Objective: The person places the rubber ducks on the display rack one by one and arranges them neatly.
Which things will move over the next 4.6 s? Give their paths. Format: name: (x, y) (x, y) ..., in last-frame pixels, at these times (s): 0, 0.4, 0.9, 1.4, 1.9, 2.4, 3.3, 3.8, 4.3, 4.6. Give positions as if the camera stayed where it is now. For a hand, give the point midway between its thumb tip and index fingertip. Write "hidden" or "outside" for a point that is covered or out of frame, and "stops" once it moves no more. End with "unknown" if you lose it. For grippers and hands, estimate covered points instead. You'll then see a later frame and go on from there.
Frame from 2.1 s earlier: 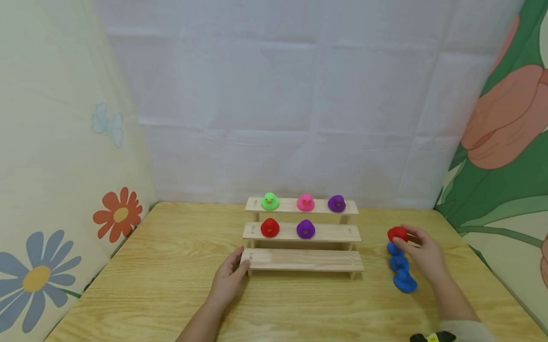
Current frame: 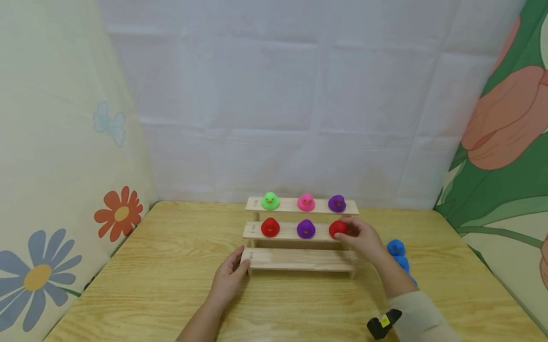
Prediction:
blue rubber duck: (414, 282) (414, 282) (414, 282) (414, 282) (414, 282) (414, 282) (404, 282) stops
right hand: (319, 226) (319, 226) (323, 224) (338, 229) (356, 239) (373, 249) (380, 267) stops

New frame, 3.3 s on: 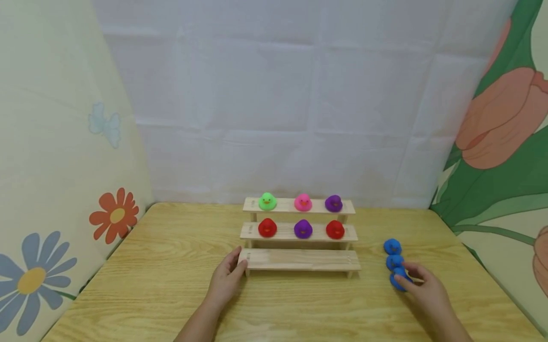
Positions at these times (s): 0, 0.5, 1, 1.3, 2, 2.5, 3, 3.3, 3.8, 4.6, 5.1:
blue rubber duck: (400, 279) (399, 279) (399, 278) (399, 277) (398, 278) (399, 279) (395, 276) (389, 274) (369, 264) (328, 256) (303, 255)
right hand: (377, 266) (374, 269) (375, 269) (375, 270) (371, 271) (373, 272) (372, 269) (368, 267) (349, 258) (309, 251) (283, 251)

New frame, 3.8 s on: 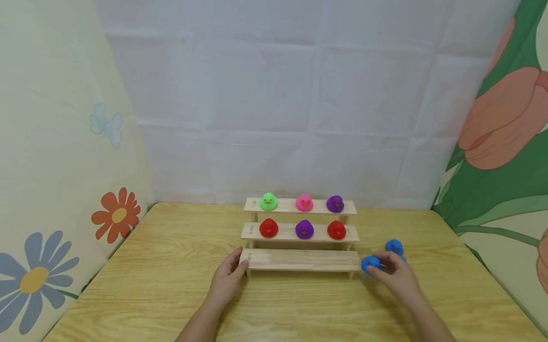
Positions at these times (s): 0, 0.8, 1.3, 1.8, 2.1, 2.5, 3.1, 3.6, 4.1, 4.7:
blue rubber duck: (371, 265) (329, 257) (305, 255) (285, 256) (278, 256) (271, 256) stops
right hand: (350, 258) (310, 251) (284, 251) (264, 251) (256, 251) (249, 252) (247, 254) (253, 253) (271, 253) (298, 253)

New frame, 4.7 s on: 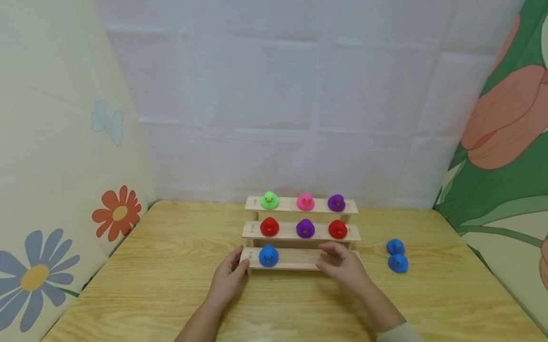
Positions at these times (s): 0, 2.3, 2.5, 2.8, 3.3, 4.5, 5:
blue rubber duck: (398, 263) hidden (398, 262) (397, 262) (397, 262) (381, 258) (369, 258)

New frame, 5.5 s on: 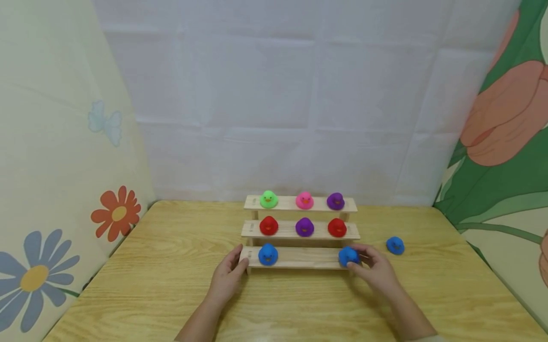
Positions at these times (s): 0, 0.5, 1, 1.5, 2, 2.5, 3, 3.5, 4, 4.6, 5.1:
blue rubber duck: (348, 256) (323, 255) (311, 255) (303, 255) stops
right hand: (330, 252) (305, 251) (292, 252) (285, 253) (284, 253) (289, 251) (300, 250) (329, 246) (351, 242) (371, 239) (373, 241)

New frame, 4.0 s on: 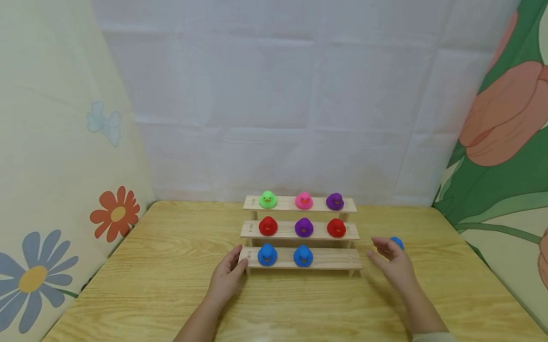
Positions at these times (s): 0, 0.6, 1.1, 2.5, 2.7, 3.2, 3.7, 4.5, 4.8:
blue rubber duck: (396, 244) (394, 245) (394, 244) (393, 245) (392, 245) (388, 245) (379, 247) (354, 254) (346, 255)
right hand: (350, 242) (370, 239) (372, 241) (371, 241) (370, 241) (368, 241) (359, 242) (334, 250) (326, 251)

